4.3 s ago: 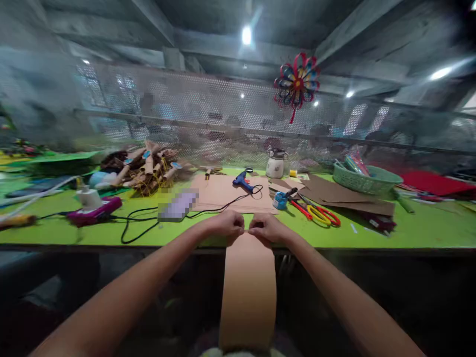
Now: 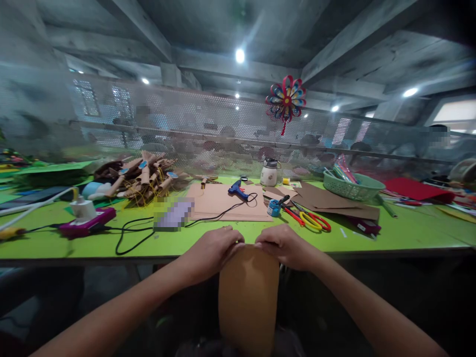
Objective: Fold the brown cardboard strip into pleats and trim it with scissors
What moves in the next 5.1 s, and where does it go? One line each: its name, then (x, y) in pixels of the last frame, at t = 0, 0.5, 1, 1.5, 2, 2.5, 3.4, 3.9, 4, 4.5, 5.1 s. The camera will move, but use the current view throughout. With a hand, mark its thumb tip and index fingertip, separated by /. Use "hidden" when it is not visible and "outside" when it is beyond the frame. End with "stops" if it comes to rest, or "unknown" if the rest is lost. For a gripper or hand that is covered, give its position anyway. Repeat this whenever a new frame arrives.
brown cardboard strip: (248, 297) (256, 305) (245, 302) (246, 301) (244, 301) (242, 300) (239, 303) (246, 304) (250, 303) (265, 294) (260, 289)
left hand: (242, 244)/(238, 250) (247, 256)/(240, 274) (236, 261)/(240, 261) (254, 262)/(236, 273) (243, 264)/(230, 278) (234, 268)/(224, 283) (225, 270)/(213, 281) (229, 247)/(227, 257) (229, 245)/(228, 255) (277, 247)/(281, 251) (248, 226)/(249, 229)
right hand: (258, 246)/(259, 253) (262, 253)/(262, 261) (257, 253)/(256, 260) (254, 258)/(252, 263) (264, 262)/(262, 266) (259, 269)/(257, 275) (266, 273)/(261, 278) (271, 246)/(258, 249) (280, 238)/(261, 234) (276, 256)/(271, 256) (251, 226)/(252, 227)

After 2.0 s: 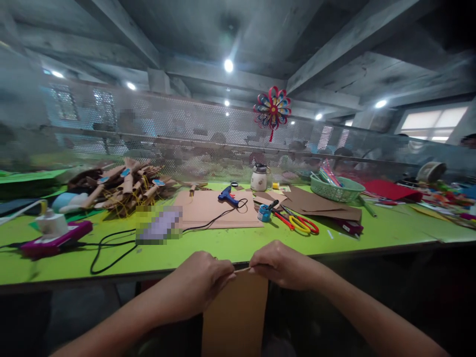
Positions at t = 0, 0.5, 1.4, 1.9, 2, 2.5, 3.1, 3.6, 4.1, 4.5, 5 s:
brown cardboard strip: (234, 314) (232, 314) (229, 318) (236, 318) (240, 317) (254, 305) (252, 299) (252, 303) (245, 309) stops
left hand: (232, 275)/(220, 291) (223, 280)/(213, 297) (214, 283)/(201, 296) (218, 258)/(217, 268) (218, 256)/(217, 267) (266, 255)/(271, 258) (238, 233)/(240, 236) (230, 231)/(229, 234) (232, 240)/(232, 239) stops
right hand: (254, 270)/(252, 275) (249, 278)/(247, 285) (255, 282)/(252, 289) (261, 254)/(248, 258) (269, 245)/(251, 241) (264, 264)/(259, 265) (241, 234)/(242, 235) (239, 231)/(239, 231) (243, 237)/(242, 238) (244, 238)/(242, 240) (245, 236)/(246, 242)

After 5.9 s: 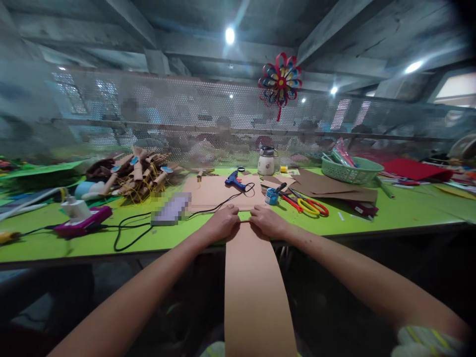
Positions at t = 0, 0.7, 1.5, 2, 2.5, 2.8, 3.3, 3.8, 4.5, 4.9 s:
brown cardboard strip: (255, 289) (253, 289) (253, 289) (262, 315) (259, 313) (262, 309) (267, 326) (266, 320) (267, 296) (267, 311)
left hand: (238, 221)/(237, 226) (248, 212)/(236, 220) (245, 224)/(240, 232) (246, 266)/(248, 266) (250, 260)/(246, 265) (251, 260)/(240, 280) (247, 280)/(248, 294) (238, 271)/(240, 280) (233, 272)/(232, 283) (234, 289)/(229, 290)
right hand: (252, 222)/(252, 224) (253, 220)/(253, 222) (264, 224)/(262, 225) (281, 257)/(279, 256) (288, 258)/(282, 259) (279, 271)/(275, 254) (282, 278)/(269, 273) (278, 271)/(263, 261) (277, 265)/(270, 268) (281, 278)/(274, 282)

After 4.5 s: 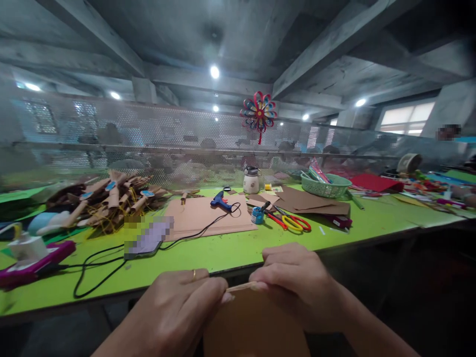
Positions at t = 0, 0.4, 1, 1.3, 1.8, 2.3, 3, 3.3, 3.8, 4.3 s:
brown cardboard strip: (253, 325) (252, 342) (255, 343) (253, 346) (245, 341) (248, 333) (245, 321) (247, 331) (246, 320) (240, 291)
left hand: (218, 302)/(217, 315) (219, 322)/(214, 324) (217, 309)/(211, 322) (220, 314)/(218, 312) (218, 297)/(216, 307) (208, 288)/(211, 292) (205, 296)/(210, 299) (216, 269)/(210, 286) (228, 253)/(222, 266) (248, 244)/(254, 244)
right hand: (261, 289)/(255, 294) (265, 303)/(260, 309) (257, 293)/(255, 296) (256, 292)/(259, 302) (266, 285)/(264, 289) (267, 281)/(267, 281) (273, 282)/(269, 285) (261, 256)/(259, 264) (267, 238)/(251, 231) (273, 221)/(268, 222)

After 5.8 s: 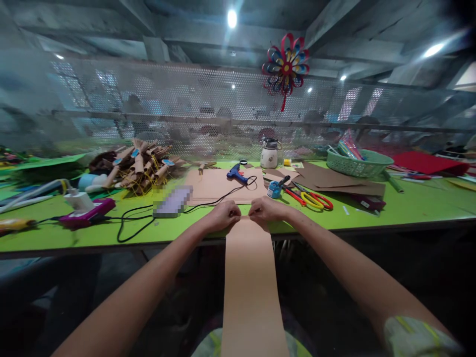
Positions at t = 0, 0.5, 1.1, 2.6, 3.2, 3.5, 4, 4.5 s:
brown cardboard strip: (251, 286) (251, 286) (252, 288) (254, 292) (251, 282) (246, 282) (241, 305) (250, 313)
left hand: (238, 217)/(241, 219) (240, 218)/(240, 220) (233, 218)/(235, 221) (238, 227)/(232, 231) (246, 213)/(234, 222) (244, 220)/(233, 226) (240, 244)/(235, 250) (249, 256)/(248, 257)
right hand: (252, 217)/(249, 219) (252, 217)/(250, 219) (257, 216)/(255, 221) (262, 224)/(263, 225) (262, 220)/(261, 223) (264, 223)/(259, 222) (265, 243)/(264, 245) (274, 252)/(266, 253)

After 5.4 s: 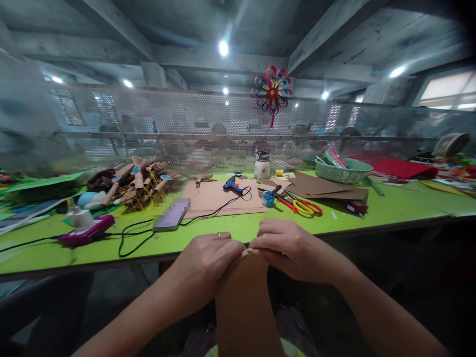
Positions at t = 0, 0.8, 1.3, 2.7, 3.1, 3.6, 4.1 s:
brown cardboard strip: (244, 303) (245, 299) (239, 298) (234, 278) (260, 287) (250, 249) (261, 250)
left hand: (242, 255)/(239, 262) (226, 255)/(230, 258) (227, 250)/(228, 255) (207, 239)/(211, 243) (230, 231)/(240, 235) (274, 215)/(275, 218) (221, 219)/(222, 206)
right hand: (258, 252)/(253, 258) (254, 246)/(257, 258) (262, 243)/(264, 247) (263, 246)/(268, 250) (266, 271)/(239, 249) (274, 198)/(271, 198) (266, 199)/(269, 202)

